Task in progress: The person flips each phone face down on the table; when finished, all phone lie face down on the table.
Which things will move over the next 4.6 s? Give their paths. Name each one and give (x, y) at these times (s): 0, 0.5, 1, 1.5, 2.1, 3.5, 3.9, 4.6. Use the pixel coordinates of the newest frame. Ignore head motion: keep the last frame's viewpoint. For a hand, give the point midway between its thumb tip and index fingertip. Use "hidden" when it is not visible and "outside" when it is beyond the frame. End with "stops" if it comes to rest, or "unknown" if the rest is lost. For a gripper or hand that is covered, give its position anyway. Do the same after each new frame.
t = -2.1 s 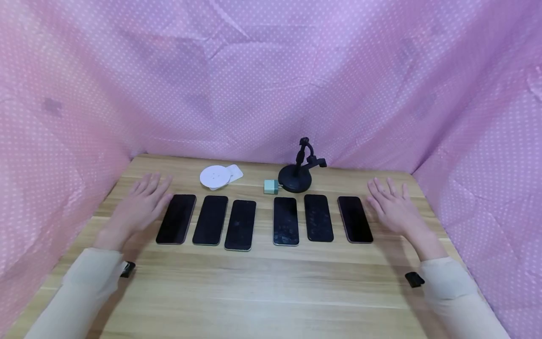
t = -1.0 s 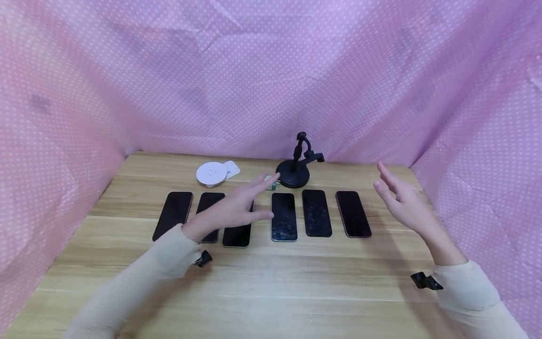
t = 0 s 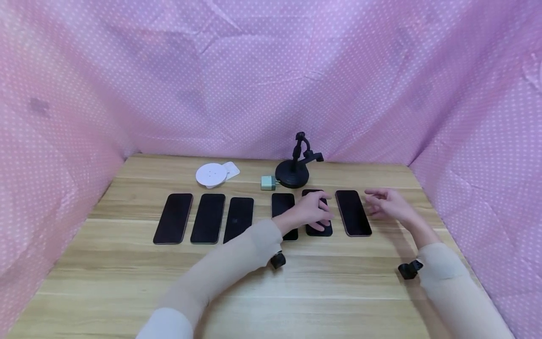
left hand: (332, 207) (342, 205) (348, 213) (349, 212) (349, 209) (355, 209) (356, 208) (357, 203)

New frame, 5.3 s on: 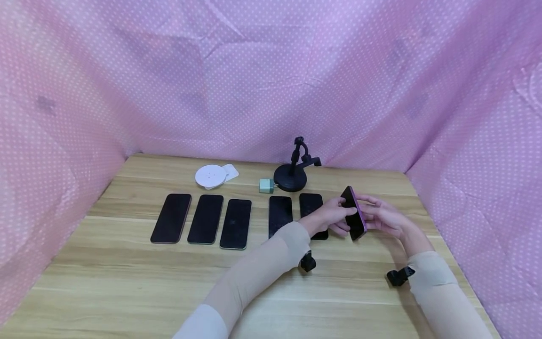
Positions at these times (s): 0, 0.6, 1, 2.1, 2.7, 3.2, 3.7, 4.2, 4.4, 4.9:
left hand: (352, 206) (352, 205) (352, 207) (341, 213) (341, 217) (341, 218) (315, 199) (302, 206) (302, 209) (304, 213)
right hand: (356, 203) (352, 206) (350, 209) (354, 211) (354, 211) (354, 211) (337, 206) (322, 209) stops

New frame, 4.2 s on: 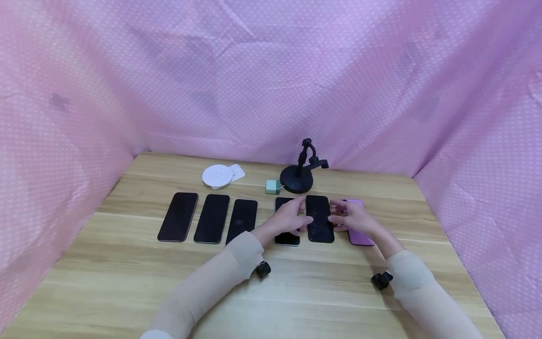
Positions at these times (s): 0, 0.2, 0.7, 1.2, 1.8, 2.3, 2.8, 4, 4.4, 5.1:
left hand: (309, 208) (309, 211) (311, 215) (311, 215) (314, 219) (318, 217) (320, 213) (324, 204) (322, 203) (314, 206)

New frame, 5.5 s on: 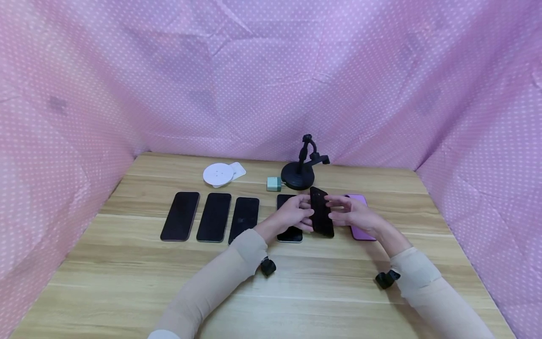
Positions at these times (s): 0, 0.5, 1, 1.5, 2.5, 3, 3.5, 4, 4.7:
left hand: (313, 206) (315, 209) (313, 211) (313, 213) (311, 212) (284, 202) (279, 205) (282, 210) (284, 212)
right hand: (327, 208) (328, 208) (327, 212) (327, 213) (329, 208) (309, 201) (298, 202) (295, 206) (296, 206)

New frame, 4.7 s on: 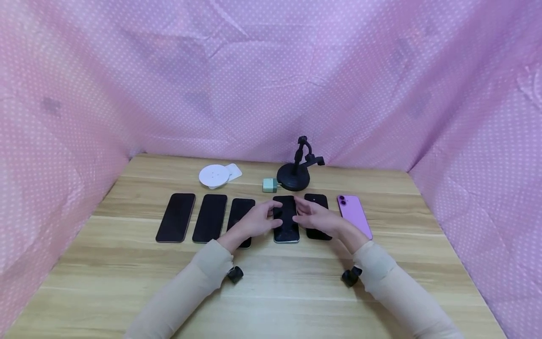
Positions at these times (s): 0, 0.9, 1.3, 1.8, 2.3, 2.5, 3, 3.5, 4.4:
left hand: (281, 214) (281, 211) (280, 212) (281, 211) (284, 209) (285, 207) (285, 205) (283, 201) (278, 201)
right hand: (292, 207) (299, 201) (301, 200) (302, 199) (298, 198) (294, 202) (290, 203) (283, 202) (284, 208)

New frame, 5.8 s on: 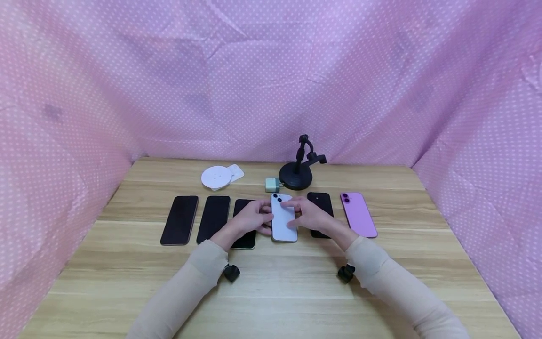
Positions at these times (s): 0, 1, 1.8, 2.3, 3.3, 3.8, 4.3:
left hand: (273, 211) (272, 213) (271, 210) (246, 197) (233, 211) stops
right hand: (282, 216) (283, 218) (283, 216) (270, 214) (253, 218) stops

